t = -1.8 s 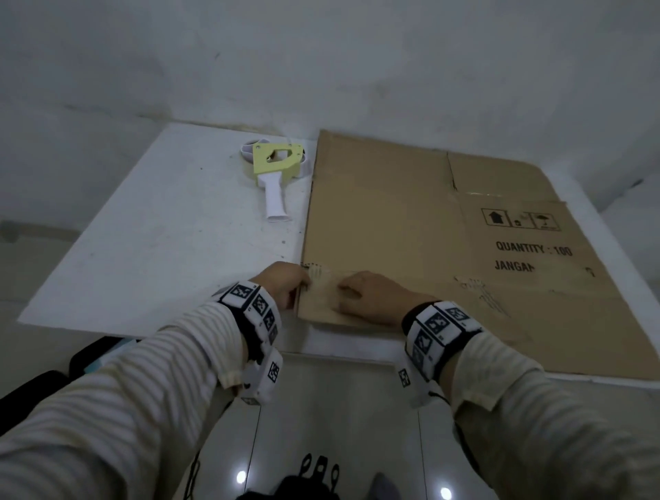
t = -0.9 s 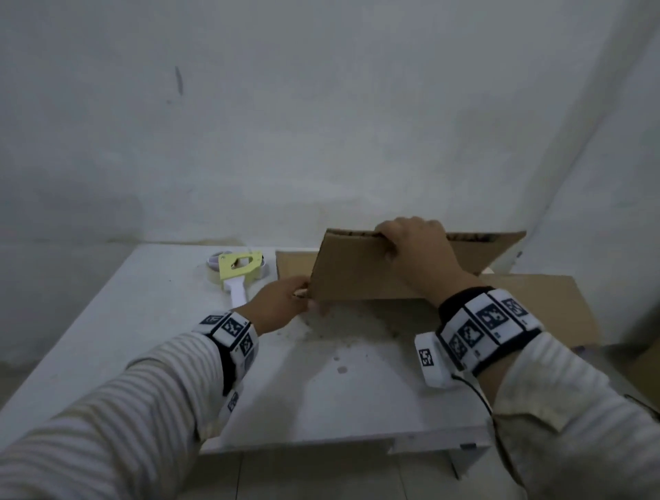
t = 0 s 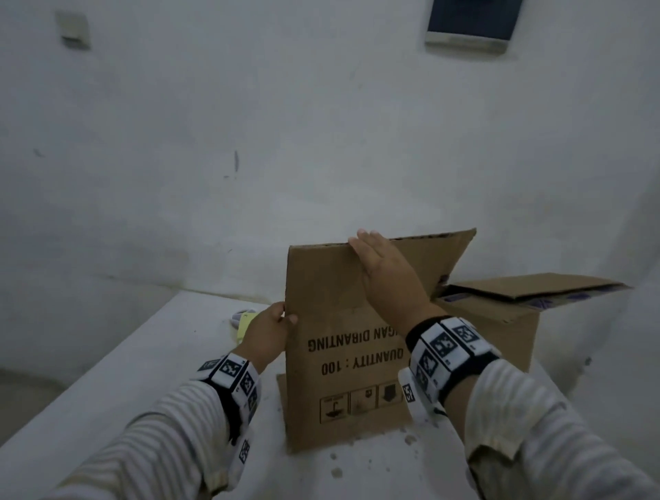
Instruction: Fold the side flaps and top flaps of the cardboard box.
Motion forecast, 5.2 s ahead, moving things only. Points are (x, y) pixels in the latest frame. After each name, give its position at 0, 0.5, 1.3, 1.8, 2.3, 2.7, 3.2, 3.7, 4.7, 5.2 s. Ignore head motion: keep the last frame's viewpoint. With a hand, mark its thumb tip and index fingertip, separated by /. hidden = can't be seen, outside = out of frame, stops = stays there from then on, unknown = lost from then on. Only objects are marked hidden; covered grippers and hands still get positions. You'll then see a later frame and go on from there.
brown cardboard box: (402, 335) (414, 340) (409, 336) (402, 332) (397, 333) (387, 337) (383, 343) (408, 347) (437, 339) (431, 340)
left hand: (296, 313)/(299, 309) (302, 322)/(311, 318) (303, 288)/(326, 294) (300, 288)/(300, 294) (291, 288)/(282, 298) (304, 295)/(305, 268) (326, 320)/(330, 288) (338, 306)/(333, 292) (452, 318)/(441, 309) (455, 321)/(443, 312)
right hand: (373, 268)/(353, 238) (365, 264)/(360, 245) (375, 267)/(371, 260) (377, 289)/(370, 287) (359, 351)/(347, 316) (344, 333)/(337, 293) (393, 310)/(398, 281) (443, 345)/(441, 316) (490, 306)/(496, 275) (484, 293)/(483, 283)

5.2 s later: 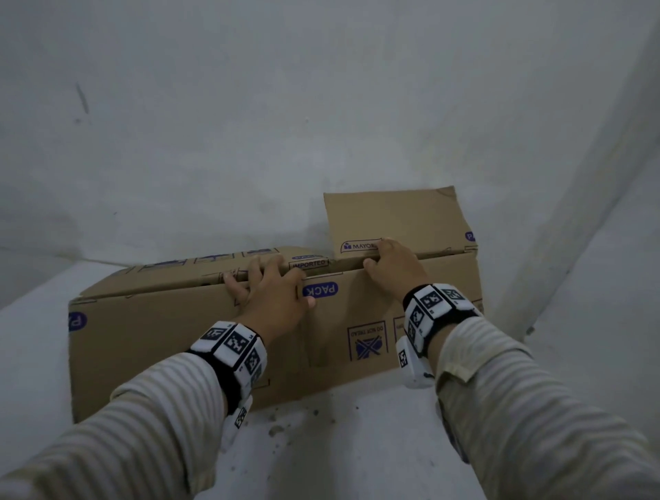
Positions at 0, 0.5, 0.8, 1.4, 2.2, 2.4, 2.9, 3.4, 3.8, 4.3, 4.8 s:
brown cardboard box: (289, 320) (291, 335) (288, 334) (261, 334) (232, 378) (240, 391) (243, 408) (255, 434) (262, 442) (231, 445) (199, 434)
left hand: (315, 295)/(307, 284) (321, 305)/(313, 306) (314, 317)/(306, 323) (261, 346)/(246, 355) (149, 353)/(143, 355) (132, 353)/(138, 344) (143, 394)/(123, 379) (119, 413)/(91, 405) (116, 417)/(96, 404) (75, 433)/(65, 365) (54, 404)/(89, 393)
right hand: (368, 258)/(377, 244) (394, 275)/(400, 286) (424, 288)/(435, 304) (439, 308)/(443, 331) (439, 392)/(445, 426) (407, 405)/(431, 432) (429, 413)/(435, 440) (442, 409)/(447, 423) (357, 427)/(384, 421) (115, 432)/(141, 401) (97, 406)/(115, 406)

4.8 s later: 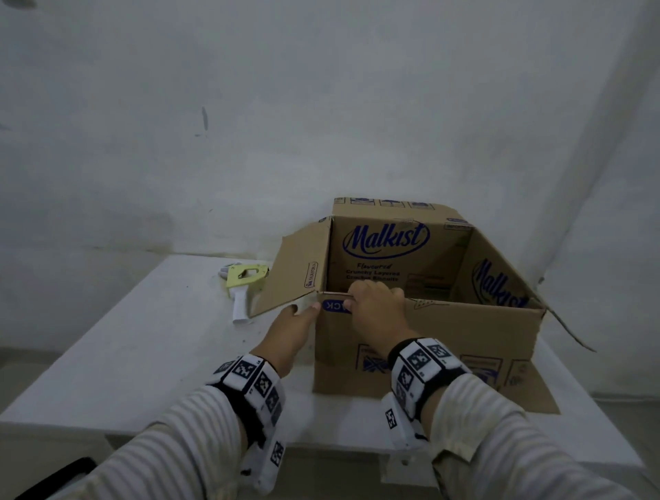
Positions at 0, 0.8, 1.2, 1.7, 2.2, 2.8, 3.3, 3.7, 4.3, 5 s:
brown cardboard box: (407, 304) (423, 307) (431, 307) (452, 308) (454, 309) (440, 312) (429, 319) (431, 328) (431, 306) (430, 298)
left hand: (315, 298)/(309, 303) (341, 279)/(346, 267) (408, 304)/(390, 286) (447, 306)/(424, 281) (440, 311)/(423, 277) (365, 320)/(372, 285) (317, 346)/(339, 294) (319, 319)/(333, 287) (331, 266)/(328, 283) (323, 268)/(328, 269)
right hand: (347, 294)/(350, 297) (385, 290)/(395, 266) (427, 313)/(433, 288) (515, 328)/(548, 303) (512, 323)/(536, 281) (453, 339)/(448, 295) (380, 410)/(371, 344) (393, 368)/(383, 346) (412, 269)/(413, 210) (384, 279)/(390, 276)

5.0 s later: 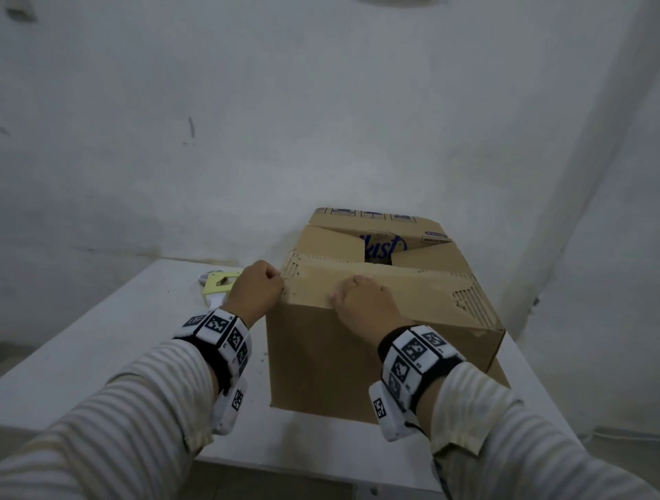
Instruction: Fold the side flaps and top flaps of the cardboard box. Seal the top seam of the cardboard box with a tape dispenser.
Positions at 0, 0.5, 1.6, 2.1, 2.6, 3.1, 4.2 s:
brown cardboard box: (379, 314) (375, 319) (390, 324) (384, 334) (378, 330) stops
left hand: (275, 278)/(281, 279) (288, 231)/(290, 230) (311, 207)/(308, 202) (302, 224)/(313, 231) (294, 254)/(302, 244) (191, 252)/(203, 248) (170, 304)/(174, 306)
right hand: (335, 292)/(348, 289) (315, 233)/(323, 238) (334, 239)/(342, 220) (352, 251)/(356, 233) (329, 271)/(338, 264) (188, 230)/(203, 227) (206, 293)/(226, 276)

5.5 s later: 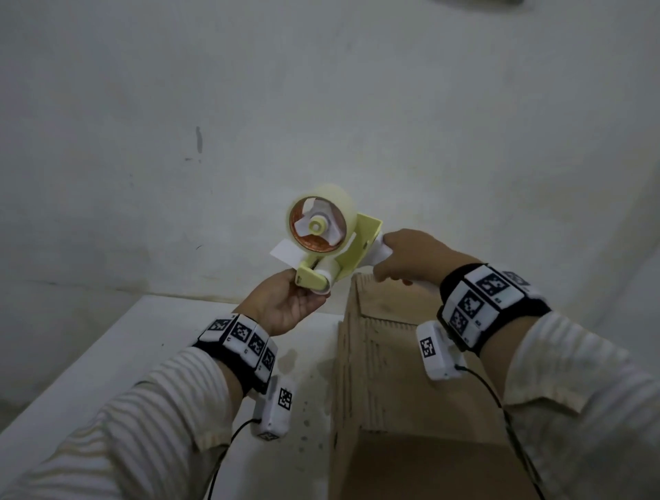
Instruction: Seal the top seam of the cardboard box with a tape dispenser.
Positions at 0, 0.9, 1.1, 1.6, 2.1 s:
yellow and white tape dispenser: (332, 240) (371, 258) (379, 258) (396, 280) (396, 282)
left hand: (308, 273)/(323, 273) (335, 305)/(346, 306) (327, 304)/(335, 304) (334, 319)/(338, 319) (348, 329)/(346, 332)
right hand: (373, 277)/(384, 268) (429, 300)/(442, 292) (441, 301)/(453, 295) (459, 312)/(463, 306) (457, 318)/(458, 312)

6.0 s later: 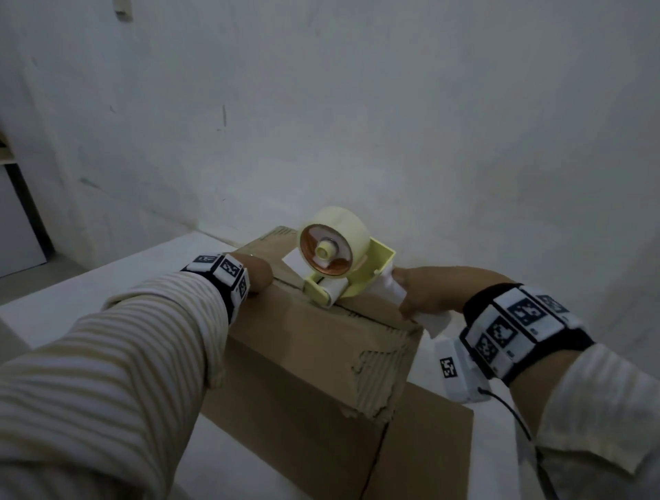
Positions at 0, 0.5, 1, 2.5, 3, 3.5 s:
yellow and white tape dispenser: (343, 262) (357, 271) (420, 292) (448, 331) (481, 314) (473, 279)
right hand: (400, 311)/(392, 280) (413, 315)/(406, 304) (479, 353)/(475, 341) (503, 403)/(503, 397) (508, 399)/(510, 389) (487, 357)/(494, 350)

